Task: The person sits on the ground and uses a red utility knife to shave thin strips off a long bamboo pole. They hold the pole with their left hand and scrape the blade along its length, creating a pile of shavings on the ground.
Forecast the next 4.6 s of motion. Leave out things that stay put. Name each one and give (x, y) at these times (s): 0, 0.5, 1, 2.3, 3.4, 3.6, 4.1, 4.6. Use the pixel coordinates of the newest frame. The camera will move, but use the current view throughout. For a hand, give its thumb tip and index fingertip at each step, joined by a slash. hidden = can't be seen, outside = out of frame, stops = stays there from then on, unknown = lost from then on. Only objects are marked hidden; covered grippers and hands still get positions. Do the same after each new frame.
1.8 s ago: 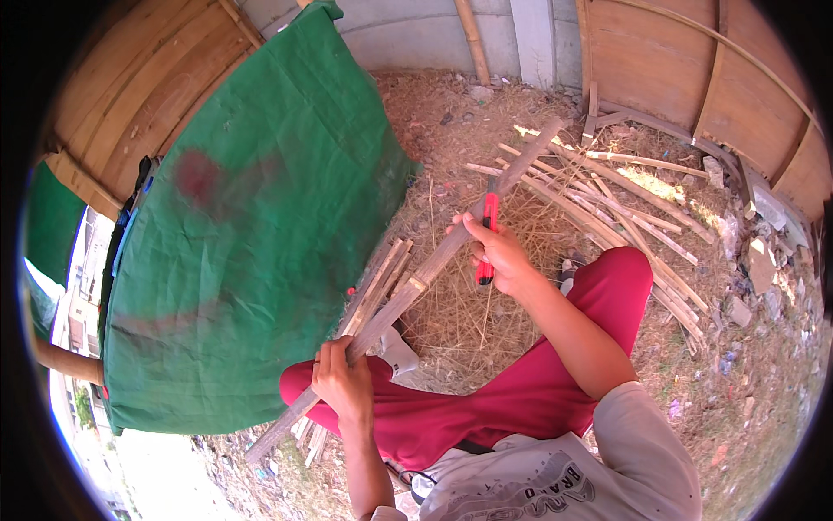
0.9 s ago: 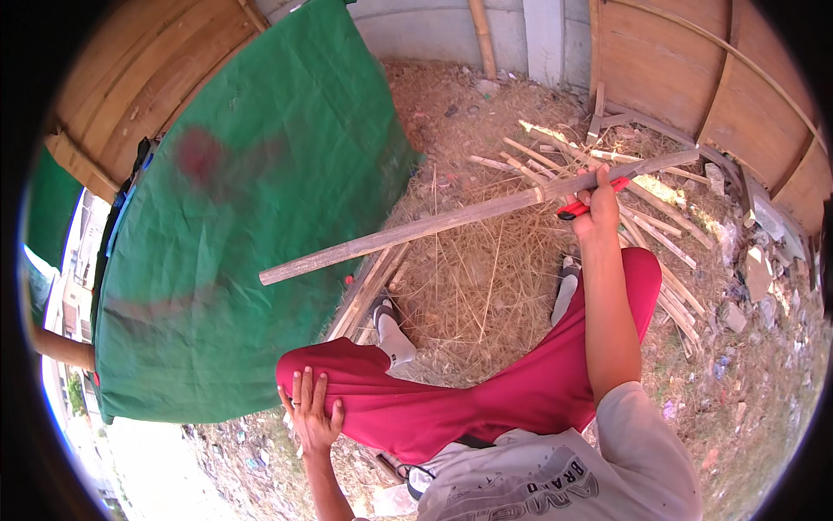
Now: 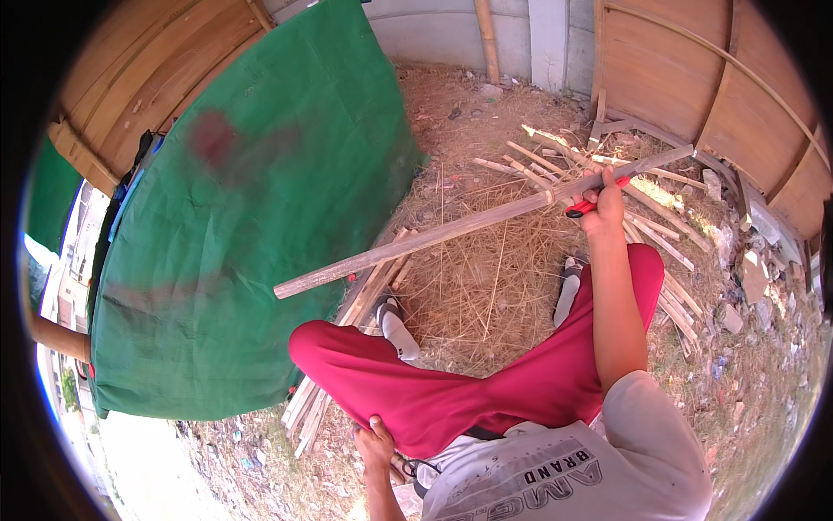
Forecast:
long flat bamboo strip: (501, 212) (501, 212) (505, 207) (434, 248) (440, 300) (443, 325) (446, 359) (425, 351)
red utility knife: (597, 197) (589, 200) (579, 196) (500, 234) (462, 296) (480, 267) (517, 235) (516, 226)
left hand: (375, 413)/(379, 431) (333, 328)/(322, 319) (441, 253)/(434, 218) (400, 304)/(400, 324) (434, 390)/(422, 392) (434, 410)/(425, 406) (415, 466)/(403, 466) (404, 453)/(393, 455)
right hand: (608, 169)/(598, 168) (598, 168)/(583, 167) (589, 166)/(574, 166) (495, 238)/(494, 231) (458, 302)/(463, 291) (472, 274)/(480, 269) (511, 238)/(525, 245) (508, 228)/(518, 233)

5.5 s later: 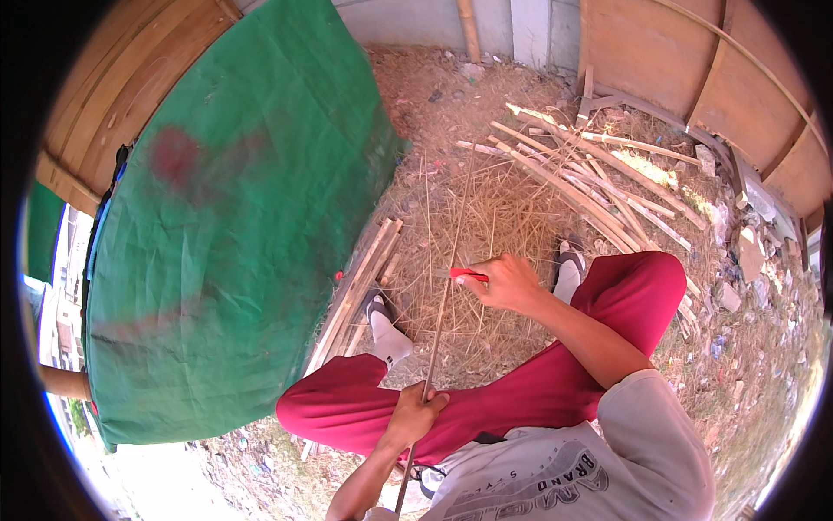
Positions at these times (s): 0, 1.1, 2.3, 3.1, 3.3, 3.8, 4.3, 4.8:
long flat bamboo strip: (440, 319) (424, 322) (444, 310) (427, 309) (425, 287) (429, 308) (437, 340) (439, 376)
red utility knife: (470, 275) (483, 278) (474, 260) (487, 238) (466, 286) (457, 291) (474, 255) (519, 216)
left hand: (447, 396)/(432, 407) (428, 418)/(417, 430) (442, 427)/(423, 432) (429, 415)/(419, 423) (435, 382)/(426, 389) (446, 400)/(429, 402) (427, 453)/(416, 453) (411, 498)/(398, 498)
right hand: (466, 277)/(471, 271) (472, 264)/(462, 277) (469, 263)/(476, 259) (484, 251)/(480, 244) (462, 294)/(457, 279) (455, 293)/(461, 280) (471, 256)/(482, 253) (515, 215)/(528, 226)

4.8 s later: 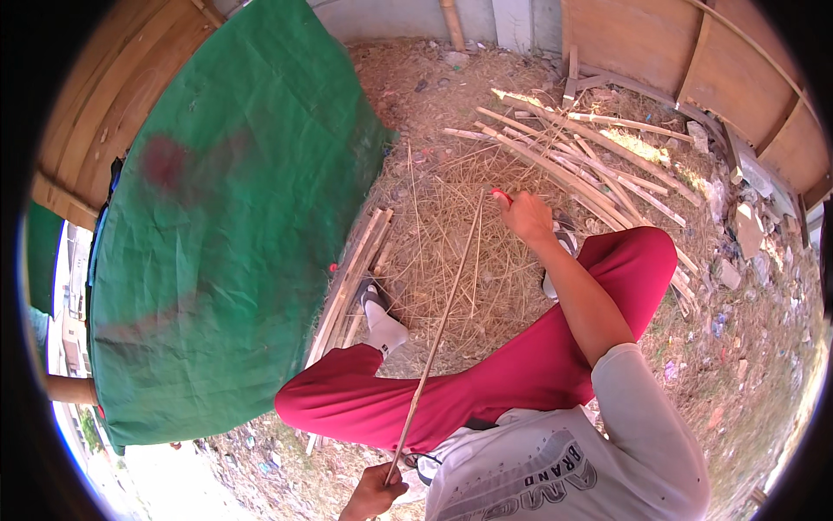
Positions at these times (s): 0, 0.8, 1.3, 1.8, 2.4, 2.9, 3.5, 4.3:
long flat bamboo strip: (429, 361) (427, 290) (428, 284) (423, 292) (418, 301) (428, 331) (434, 345) (412, 298)
red utility knife: (502, 198) (457, 264) (449, 278) (443, 278) (440, 276) (471, 225) (513, 193) (527, 168)
left hand: (407, 484)/(394, 484) (428, 376)/(424, 366) (431, 362)/(418, 364) (428, 371)/(413, 374) (425, 373)/(411, 378) (425, 412)/(410, 414) (396, 458)/(399, 453) (403, 387)/(388, 393)
right hand: (498, 197)/(513, 207) (450, 270)/(454, 263) (446, 286)/(452, 276) (441, 287)/(447, 276) (438, 286)/(447, 276) (470, 235)/(483, 235) (513, 199)/(528, 202) (512, 180)/(518, 176)

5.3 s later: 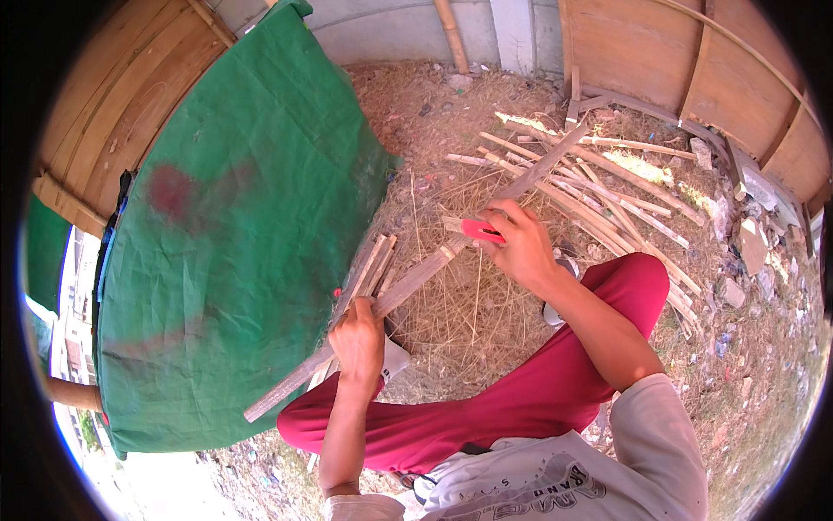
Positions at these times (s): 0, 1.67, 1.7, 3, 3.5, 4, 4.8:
long flat bamboo strip: (424, 270) (447, 173) (447, 168) (519, 129) (471, 159) (436, 188) (420, 233)
red utility knife: (480, 231) (526, 145) (527, 145) (512, 158) (465, 196) (479, 167) (444, 258)
left hand: (371, 313)/(368, 307) (334, 415)/(344, 401) (334, 415)/(344, 401) (350, 377)/(327, 362) (422, 257)/(392, 234) (413, 266)/(402, 294) (421, 298)/(410, 313)
right hand: (482, 246)/(482, 221) (528, 166)/(532, 154) (523, 165)/(531, 153) (502, 126)/(488, 135) (453, 164)/(435, 173) (466, 175)/(464, 170) (442, 263)/(446, 251)

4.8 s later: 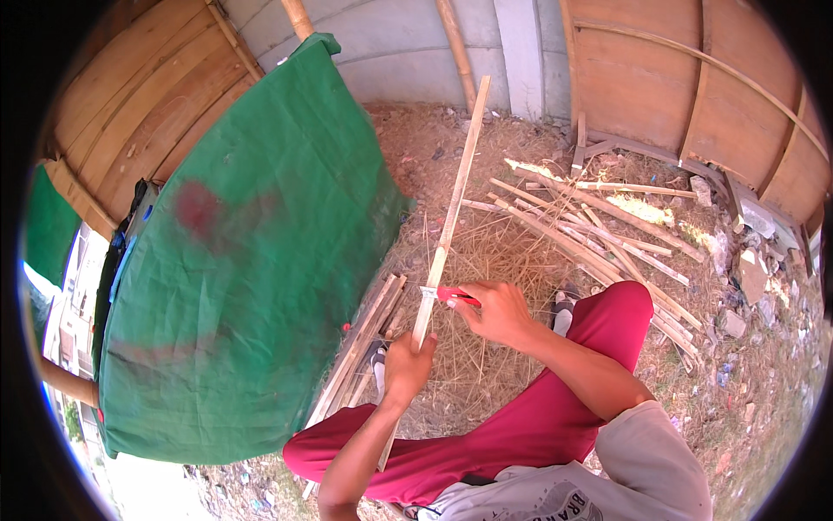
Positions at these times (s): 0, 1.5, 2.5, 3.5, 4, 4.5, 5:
long flat bamboo strip: (435, 274) (438, 294) (453, 323) (449, 288) (446, 300) (421, 300) (442, 312)
red utility knife: (457, 297) (465, 288) (467, 317) (460, 309) (462, 289) (496, 261) (465, 293)
left hand: (433, 334)/(422, 348) (444, 367)/(425, 376) (460, 393)/(448, 376) (466, 364)/(448, 368) (461, 382)/(445, 385) (438, 416)/(422, 423) (441, 418)/(426, 419)
right hand: (455, 302)/(459, 291) (466, 294)/(469, 280) (461, 325)/(464, 318) (463, 314)/(468, 301) (462, 298)/(467, 284) (488, 260)/(490, 256) (463, 300)/(463, 288)

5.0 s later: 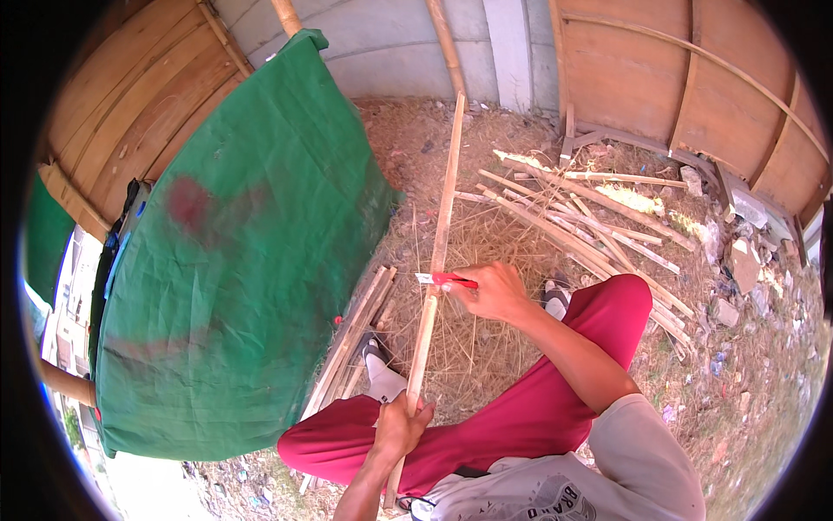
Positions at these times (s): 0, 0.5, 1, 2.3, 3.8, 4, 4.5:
long flat bamboo strip: (431, 300) (442, 346) (436, 383) (408, 368) (445, 390) (447, 393) (427, 372)
red utility knife: (453, 280) (485, 234) (524, 209) (435, 349) (503, 249) (528, 236) (507, 272)
left hand: (432, 405)/(417, 408) (419, 473)/(405, 476) outside (415, 483)/(402, 476) outside outside (398, 519)/(386, 513)
right hand: (451, 287)/(452, 276) (478, 241)/(480, 237) (516, 214)/(529, 218) (433, 356)/(439, 341) (502, 252)/(511, 251) (521, 236)/(531, 240) (503, 281)/(519, 280)

